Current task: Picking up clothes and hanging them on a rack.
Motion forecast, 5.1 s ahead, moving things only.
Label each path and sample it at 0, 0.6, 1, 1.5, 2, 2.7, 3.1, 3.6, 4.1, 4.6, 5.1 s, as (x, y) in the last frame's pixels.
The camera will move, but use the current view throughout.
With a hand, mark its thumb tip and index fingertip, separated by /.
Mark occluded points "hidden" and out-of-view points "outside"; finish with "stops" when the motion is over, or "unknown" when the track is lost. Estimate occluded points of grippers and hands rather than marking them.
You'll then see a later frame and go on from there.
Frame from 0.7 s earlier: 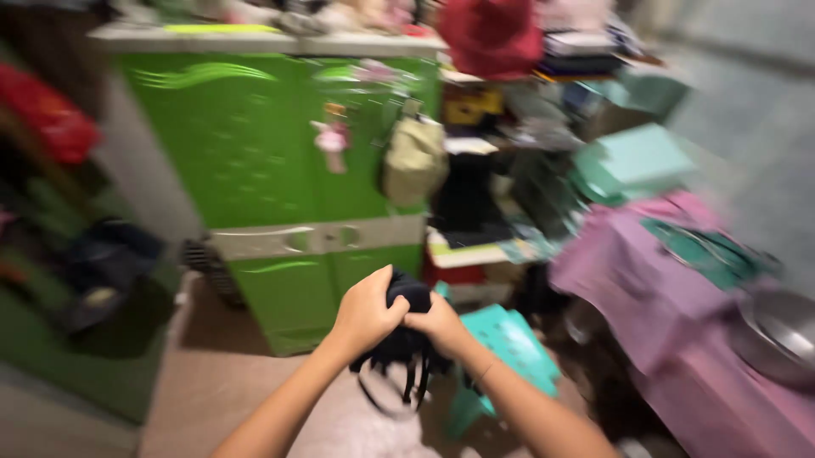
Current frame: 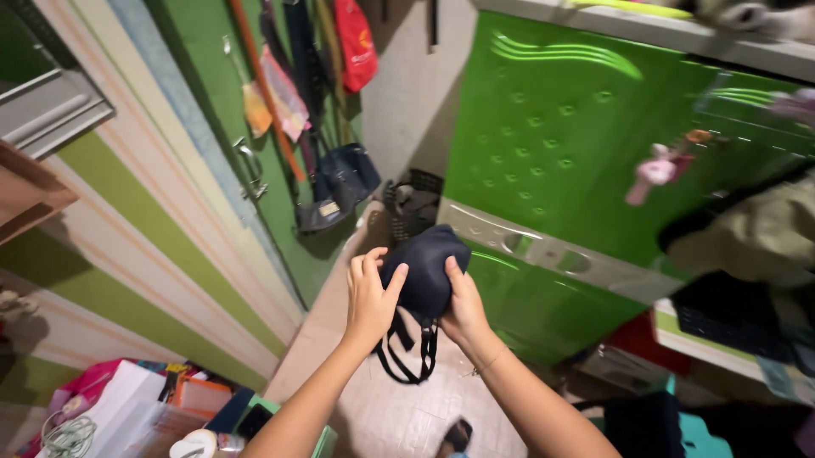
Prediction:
dark navy bra: (425, 271) (381, 204) (375, 180) (407, 111) (394, 130) hidden hidden hidden hidden hidden hidden
left hand: (403, 268)/(384, 250) (369, 190)/(366, 187) (358, 169)/(360, 167) (367, 135)/(364, 128) (388, 138)/(392, 134) (475, 188)/(477, 193) (556, 282)/(563, 291) (623, 429)/(628, 443) outside outside outside
right hand: (450, 259)/(426, 257) (396, 203)/(392, 194) (384, 178)/(378, 176) (408, 116)/(417, 112) (409, 143)/(415, 142) (477, 179)/(477, 177) (562, 294)/(561, 288) outside outside outside outside

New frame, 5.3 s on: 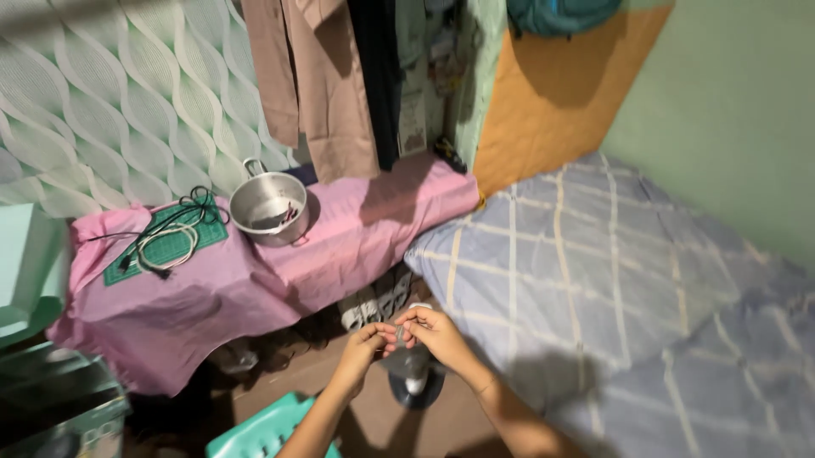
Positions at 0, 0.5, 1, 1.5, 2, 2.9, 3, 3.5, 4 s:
dusty pink garment on hanger: (312, 89) (312, 89) (312, 89) (312, 89) (312, 89) (312, 89) (312, 89) (296, 19) (314, 14)
black garment on metal hanger: (378, 83) (378, 83) (378, 83) (378, 83) (378, 83) (378, 83) (378, 83) outside outside
gray-green garment on cream hanger: (410, 32) (410, 32) (410, 32) (410, 32) outside outside outside outside outside
left hand: (384, 336)/(393, 333) (382, 169)/(389, 164) (389, 9)/(395, 2) outside outside outside outside outside outside
right hand: (408, 323)/(401, 324) (431, 143)/(422, 141) outside outside outside outside outside outside outside

